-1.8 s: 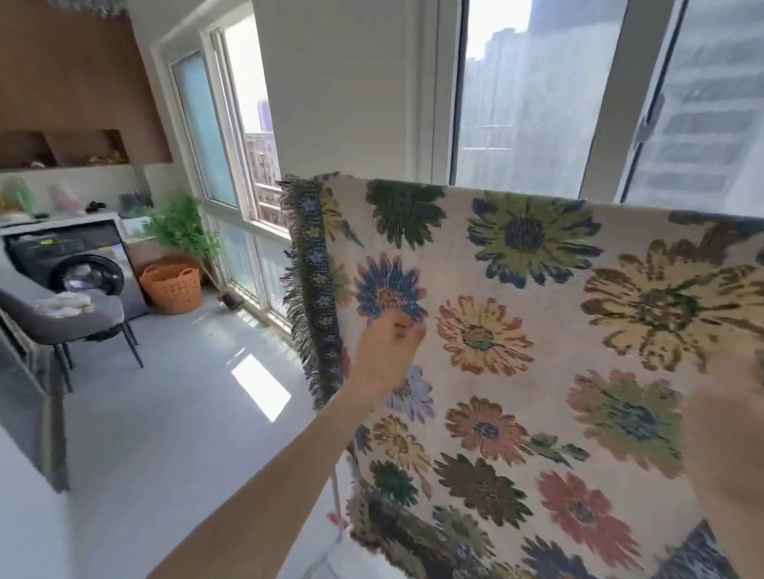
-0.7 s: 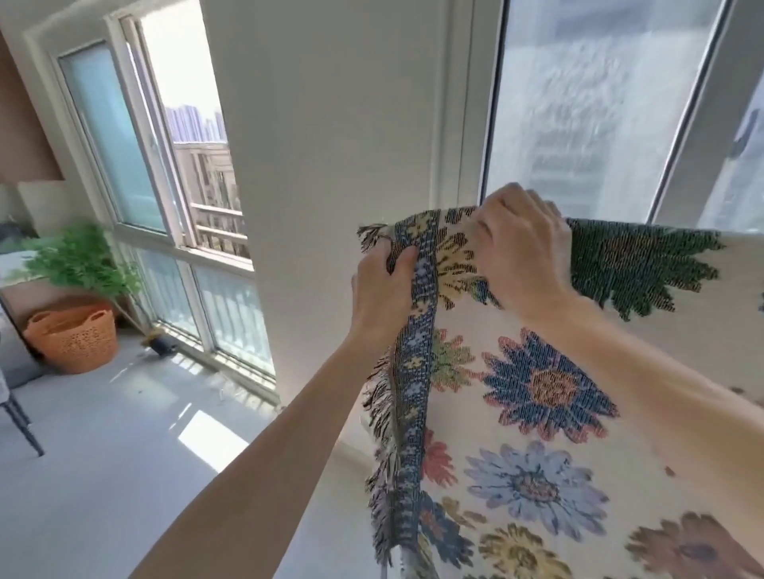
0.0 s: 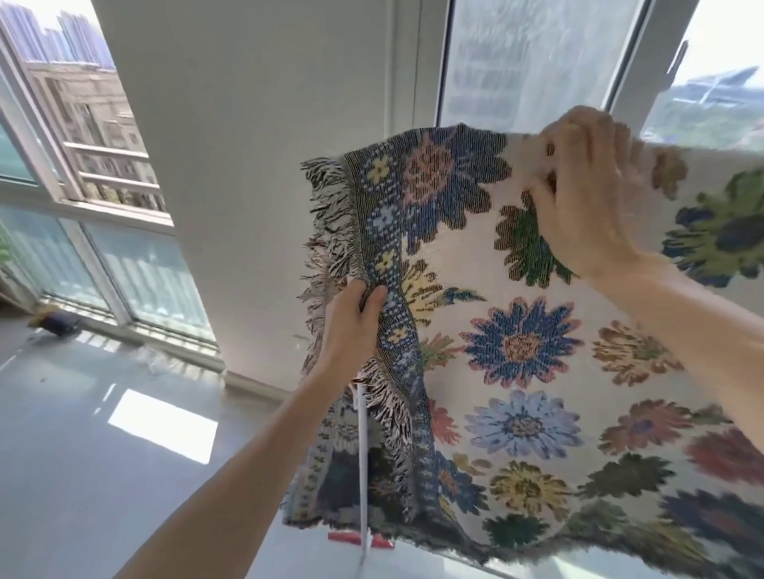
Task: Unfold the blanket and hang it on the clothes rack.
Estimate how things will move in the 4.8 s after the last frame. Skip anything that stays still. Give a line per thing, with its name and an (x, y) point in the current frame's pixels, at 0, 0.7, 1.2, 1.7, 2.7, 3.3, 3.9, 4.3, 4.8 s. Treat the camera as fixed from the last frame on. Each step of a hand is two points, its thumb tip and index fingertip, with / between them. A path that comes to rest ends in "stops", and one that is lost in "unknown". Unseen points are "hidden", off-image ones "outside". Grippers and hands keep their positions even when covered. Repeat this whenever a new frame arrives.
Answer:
floral woven blanket with fringe: (549, 346) (600, 341) (645, 331) (666, 345) (638, 365) (624, 365) (632, 359) (658, 369) (651, 353)
left hand: (381, 288)/(373, 311) (412, 251)/(362, 232) (686, 153)/(674, 154) (679, 212)/(668, 202) outside/(760, 158) outside outside outside/(736, 178) (424, 185)/(371, 167)
right hand: (548, 164)/(556, 141) (659, 190)/(667, 156) outside outside outside outside outside outside (692, 155)/(689, 151)

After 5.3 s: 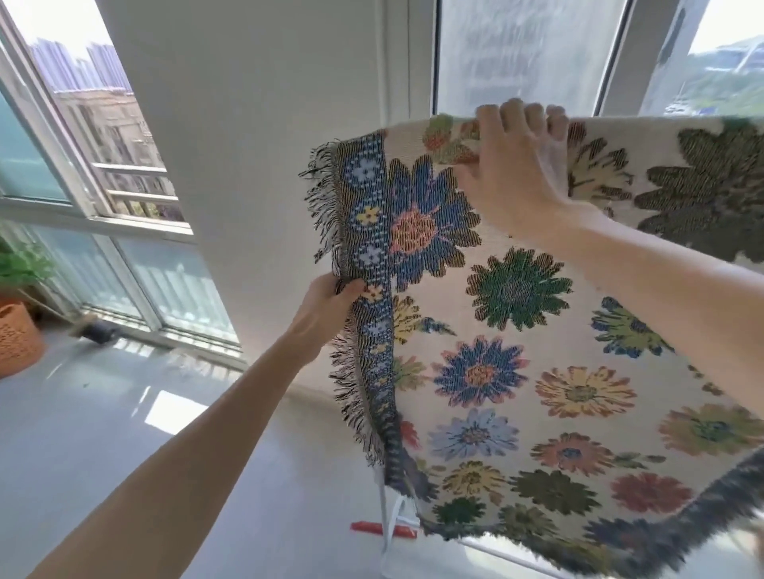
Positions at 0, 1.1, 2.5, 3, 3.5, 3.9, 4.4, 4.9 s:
floral woven blanket with fringe: (561, 334) (658, 336) outside outside outside outside outside outside
left hand: (362, 281)/(363, 284) (663, 229)/(647, 240) outside outside outside outside outside outside
right hand: (460, 161)/(487, 118) outside outside outside outside outside outside outside

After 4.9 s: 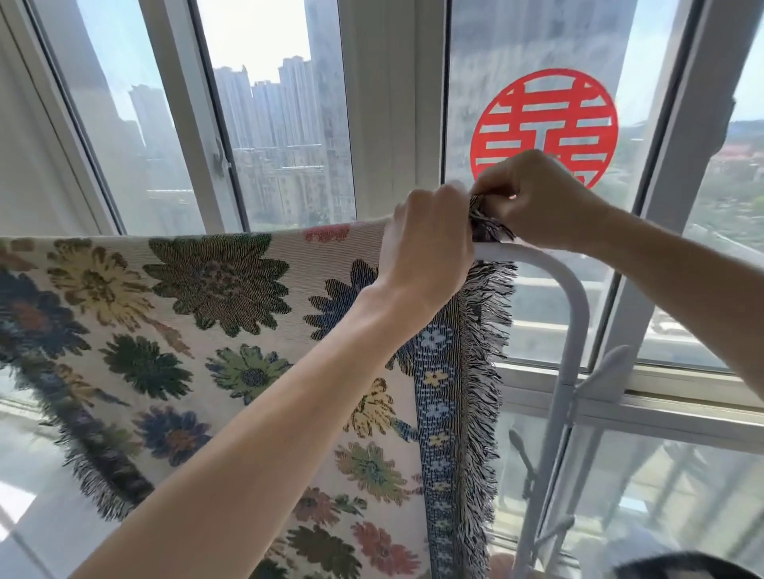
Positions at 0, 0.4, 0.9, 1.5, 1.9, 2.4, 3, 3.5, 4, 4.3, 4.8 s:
floral woven blanket with fringe: (251, 382) (295, 387) (353, 396) (323, 400) (296, 417) (264, 416) (267, 423) (278, 421) (320, 393) (316, 383) (300, 389)
left hand: (453, 213)/(460, 223) (529, 205)/(533, 225) (632, 225)/(645, 247) (596, 260)/(549, 279) (510, 253)/(475, 261) (537, 397)/(485, 411) (512, 398)/(481, 407) (400, 263)/(392, 236) (389, 250)/(349, 260) (342, 238)/(332, 243) (188, 249)/(179, 229)
right hand: (493, 206)/(472, 223) (572, 198)/(542, 209) (686, 210)/(656, 230) (592, 305)/(579, 340) (481, 425)/(499, 443) (504, 422)/(483, 445) (473, 505)/(468, 512) (571, 253)/(579, 291) (614, 246)/(623, 270) (543, 218)/(572, 209) (398, 220)/(433, 257)

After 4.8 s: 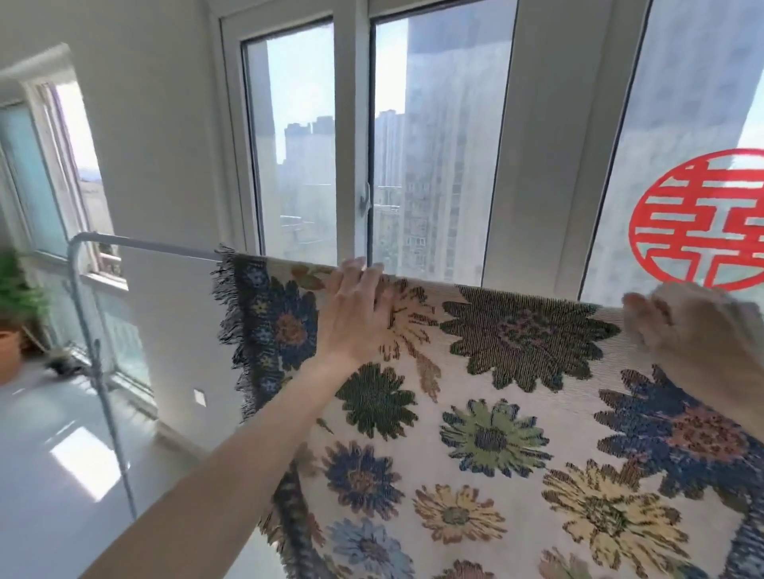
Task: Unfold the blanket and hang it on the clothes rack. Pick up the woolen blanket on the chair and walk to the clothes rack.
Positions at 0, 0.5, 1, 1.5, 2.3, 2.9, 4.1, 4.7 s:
floral woven blanket with fringe: (483, 436) (383, 431) (339, 408) (392, 416) (490, 427) (524, 440) (210, 526) hidden
left hand: (393, 284)/(381, 265) (254, 294)/(237, 289) (249, 288)/(252, 296) (258, 275)/(248, 271) (584, 291)/(592, 305) (671, 305)/(616, 322) outside outside
right hand: (627, 289)/(651, 330) (355, 285)/(385, 292) (320, 269)/(331, 264) (391, 270)/(404, 272) outside outside outside/(6, 489) outside

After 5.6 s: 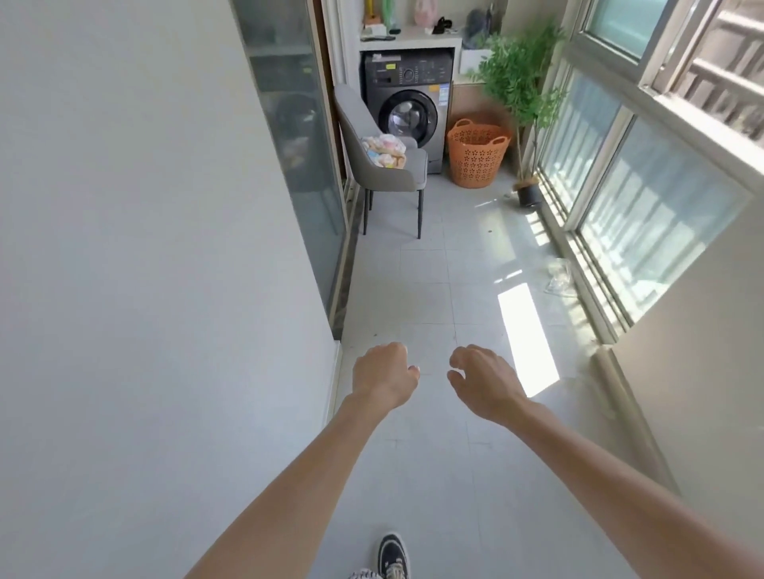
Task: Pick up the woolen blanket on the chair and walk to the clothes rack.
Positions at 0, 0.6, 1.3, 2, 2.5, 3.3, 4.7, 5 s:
cream fleece blanket with cartoon print: (384, 150) (384, 150) (384, 150) (384, 150) (384, 150) (384, 150) (384, 119) (387, 98)
left hand: (411, 361)/(399, 361) (422, 215)/(414, 220) (408, 128)/(403, 131) (407, 108)/(402, 110) (408, 104)/(404, 109) (383, 120)/(380, 123) (382, 112)/(381, 112) (379, 94)/(380, 95)
right hand: (452, 365)/(453, 359) (447, 210)/(447, 213) (426, 127)/(427, 131) (421, 100)/(421, 103) (421, 101)/(420, 104) (398, 114)/(399, 116) (387, 108)/(386, 108) (384, 85)/(382, 85)

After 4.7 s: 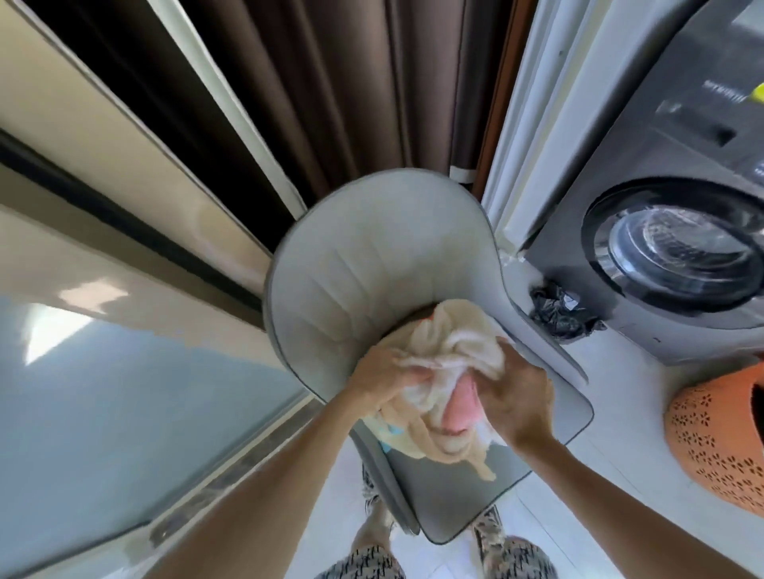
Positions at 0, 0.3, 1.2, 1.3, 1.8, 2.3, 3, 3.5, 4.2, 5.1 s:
cream fleece blanket with cartoon print: (439, 384) (440, 409) hidden hidden hidden hidden hidden hidden hidden hidden
left hand: (437, 374)/(427, 379) (394, 397)/(366, 429) unknown
right hand: (476, 368)/(483, 357) (458, 372)/(460, 355) unknown

